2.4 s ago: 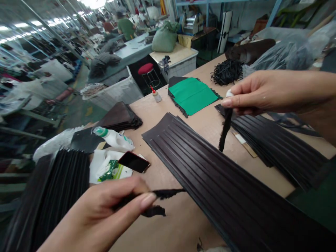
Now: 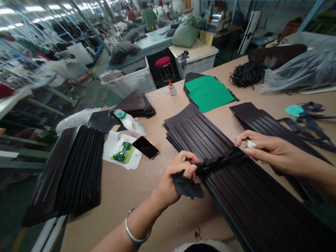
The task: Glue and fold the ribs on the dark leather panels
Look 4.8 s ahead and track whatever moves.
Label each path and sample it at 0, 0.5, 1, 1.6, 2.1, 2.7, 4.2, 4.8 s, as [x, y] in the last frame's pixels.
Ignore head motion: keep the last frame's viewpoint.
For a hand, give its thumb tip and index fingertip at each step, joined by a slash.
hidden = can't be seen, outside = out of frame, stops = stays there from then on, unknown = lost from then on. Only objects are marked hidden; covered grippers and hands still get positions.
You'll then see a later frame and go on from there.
black fabric strip: [216, 163] [217, 159] [216, 161] [197, 180] [222, 166] [231, 165] [226, 162] [218, 168]
left hand: [198, 167]/[196, 184] [200, 152]/[194, 170] [188, 160]/[182, 177] [230, 172]/[225, 184] [224, 179]/[223, 166] [223, 172]/[232, 175] [225, 166]/[229, 173] [214, 156]/[217, 154]
right hand: [243, 153]/[253, 162] [230, 148]/[250, 155] [242, 150]/[255, 158] [219, 174]/[231, 178] [223, 172]/[229, 176] [239, 175]/[230, 163] [229, 168]/[241, 177] [243, 175]/[242, 168]

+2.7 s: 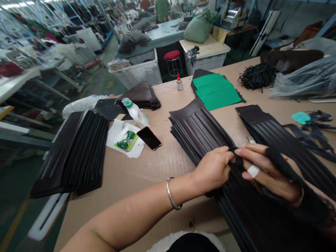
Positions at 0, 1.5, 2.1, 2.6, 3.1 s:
stack of dark ribbed leather panels: [231, 182] [231, 182] [231, 182] [235, 169] [235, 168]
black fabric strip: [235, 160] [231, 157] [222, 162] [219, 166] [219, 166]
left hand: [226, 165]/[235, 169] [230, 159]/[233, 166] [219, 150]/[222, 149] [231, 150]/[237, 142] [233, 152]/[243, 145]
right hand: [243, 169]/[236, 156] [233, 162]/[244, 171] [246, 170]/[246, 164] [245, 157]/[244, 157] [248, 152]/[241, 155]

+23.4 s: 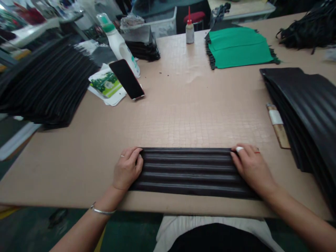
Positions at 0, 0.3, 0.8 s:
single dark ribbed leather panel: [189, 172] [195, 171] [174, 124]
left hand: [140, 156]/[143, 151] [182, 152]/[180, 147] [161, 127]/[159, 126]
right hand: [228, 155]/[228, 152] [241, 163]/[239, 150] [292, 147]/[299, 132]

